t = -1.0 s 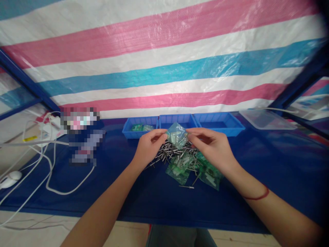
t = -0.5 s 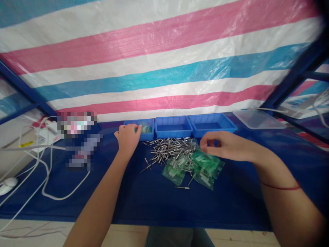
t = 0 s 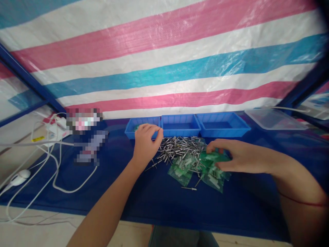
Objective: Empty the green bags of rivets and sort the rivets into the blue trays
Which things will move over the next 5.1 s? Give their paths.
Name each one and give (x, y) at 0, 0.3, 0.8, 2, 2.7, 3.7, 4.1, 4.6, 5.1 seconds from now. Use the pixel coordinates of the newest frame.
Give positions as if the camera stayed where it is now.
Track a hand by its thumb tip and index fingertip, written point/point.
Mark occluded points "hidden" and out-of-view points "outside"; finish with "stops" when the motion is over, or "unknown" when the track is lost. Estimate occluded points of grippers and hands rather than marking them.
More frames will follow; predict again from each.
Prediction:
green bag of rivets: (212, 160) (203, 141) (187, 141) (184, 137) (183, 138) (144, 127) hidden hidden hidden
green bag of rivets: (214, 172) (214, 172) (214, 172) (214, 172) (214, 172) (214, 172) (218, 168) (189, 151) (178, 145)
left hand: (162, 131)/(162, 134) (182, 149)/(181, 143) (180, 147)/(179, 151) (174, 141)/(177, 138) (174, 140)/(174, 135) (141, 126)/(140, 121) (158, 134)/(161, 131) (184, 154)/(185, 151) (178, 147)/(179, 149)
right hand: (218, 164)/(210, 157) (209, 143)/(203, 143) (195, 143)/(195, 141) (195, 138)/(193, 138) (191, 140)/(192, 129) (219, 165)/(228, 160) (217, 161)/(223, 161) (200, 142)/(201, 139) (192, 143)/(193, 144)

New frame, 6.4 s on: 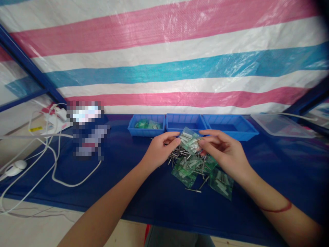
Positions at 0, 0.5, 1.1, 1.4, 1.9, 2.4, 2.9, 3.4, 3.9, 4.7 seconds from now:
green bag of rivets: (190, 140) (188, 139) (151, 120) (155, 125) hidden hidden hidden hidden hidden hidden
green bag of rivets: (192, 164) (192, 164) (192, 164) (192, 164) (192, 164) (190, 164) (191, 155) (189, 139) (192, 142) (192, 142)
left hand: (181, 141)/(182, 136) (175, 138)/(176, 137) (145, 120)/(144, 115) (151, 123)/(150, 123) (185, 156)/(184, 153) (193, 180)/(185, 165) (189, 158)/(185, 156) (177, 139)/(179, 140) (182, 143)/(184, 146) (183, 141)/(185, 143)
right hand: (200, 143)/(199, 136) (201, 141)/(201, 139) (211, 134)/(209, 134) (207, 139)/(205, 140) (200, 168)/(193, 156) (198, 165)/(191, 163) (198, 155)/(194, 154) (199, 151)/(197, 153) (204, 143)/(204, 153) (205, 140)/(200, 141)

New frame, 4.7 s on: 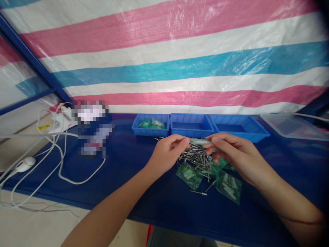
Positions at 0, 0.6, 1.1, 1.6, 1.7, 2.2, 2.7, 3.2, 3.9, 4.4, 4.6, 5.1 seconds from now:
green bag of rivets: (198, 142) (197, 142) (183, 128) (141, 108) (148, 120) hidden hidden hidden hidden hidden hidden hidden
green bag of rivets: (229, 187) (229, 187) (229, 187) (229, 187) (229, 187) (229, 187) (230, 185) (214, 157) (200, 143) (200, 140) (200, 142) (198, 144)
left hand: (189, 142)/(191, 143) (187, 144)/(187, 143) (173, 132)/(173, 133) (136, 113)/(136, 115) (139, 119)/(138, 122) (147, 125)/(144, 119) (155, 128)/(155, 124) (205, 160)/(203, 154) (189, 145)/(190, 150) (188, 143)/(191, 141) (190, 142)/(192, 141) (190, 146)/(189, 138)
right hand: (212, 140)/(206, 142) (206, 145)/(205, 139) (212, 140)/(209, 139) (216, 137)/(213, 139) (215, 138)/(213, 139) (225, 178)/(237, 177) (226, 179)/(234, 175) (217, 153)/(216, 147) (213, 150)/(209, 149) (215, 143)/(210, 139) (218, 139)/(212, 143) (211, 146)/(208, 138)

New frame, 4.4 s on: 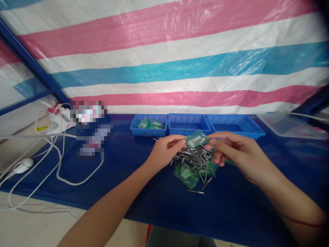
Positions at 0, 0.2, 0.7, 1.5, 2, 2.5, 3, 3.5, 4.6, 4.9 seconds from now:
green bag of rivets: (197, 140) (197, 141) (195, 144) (196, 141) (192, 140) (155, 125) hidden hidden hidden hidden
green bag of rivets: (187, 176) (187, 176) (187, 176) (187, 176) (187, 176) (187, 176) (187, 176) (190, 185) (188, 173) (188, 152)
left hand: (185, 143)/(188, 141) (186, 142)/(189, 141) (187, 145)/(187, 138) (187, 143)/(188, 140) (182, 140)/(183, 137) (150, 124)/(151, 125) (194, 174)/(187, 168) (197, 204)/(188, 187) (186, 177)/(192, 177) (182, 151)/(190, 148)
right hand: (211, 142)/(206, 139) (213, 139)/(208, 143) (207, 146)/(205, 137) (210, 140)/(206, 144) (206, 144)/(204, 141) (210, 143)/(208, 142) (206, 178)/(204, 174) (199, 199)/(202, 191) (205, 183)/(207, 189) (190, 177)/(198, 182)

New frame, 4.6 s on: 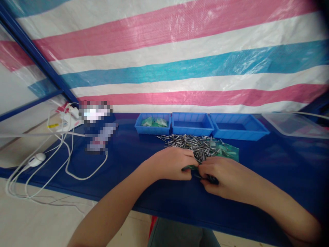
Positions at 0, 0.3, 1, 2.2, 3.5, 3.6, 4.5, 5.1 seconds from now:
green bag of rivets: (191, 169) (191, 148) (193, 141) (195, 141) (162, 123) (162, 123) (162, 123) hidden
left hand: (189, 172)/(195, 173) (185, 147)/(193, 144) (186, 139)/(190, 132) (190, 142)/(190, 137) (168, 128)/(165, 118) (169, 128)/(166, 117) (186, 144)/(188, 142) (186, 144)/(188, 144)
right hand: (207, 179)/(209, 185) (193, 173)/(201, 177) (202, 148)/(201, 150) (207, 145)/(206, 142) (220, 146)/(215, 146) (221, 151)/(218, 146) (233, 157)/(226, 148) (231, 157)/(226, 148)

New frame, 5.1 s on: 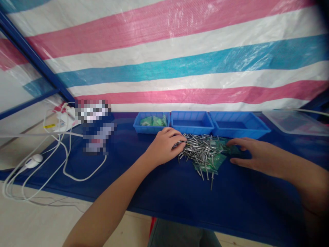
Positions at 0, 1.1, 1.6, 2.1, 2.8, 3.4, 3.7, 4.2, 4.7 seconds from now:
green bag of rivets: (230, 148) (210, 137) (206, 140) (204, 138) (202, 141) (202, 141) (173, 114) (154, 120) (154, 120)
left hand: (185, 144)/(188, 143) (194, 147)/(195, 149) (194, 146)/(191, 136) (193, 144)/(192, 149) (191, 143)/(190, 145) (193, 142)/(192, 142) (163, 120)/(162, 117) (144, 121)/(145, 120) (183, 138)/(186, 136)
right hand: (231, 156)/(226, 146) (223, 135)/(225, 135) (220, 138)/(219, 135) (218, 135)/(213, 133) (215, 138)/(215, 145) (214, 140)/(214, 137) (217, 136)/(217, 128) (220, 137)/(218, 133) (216, 148)/(223, 155)

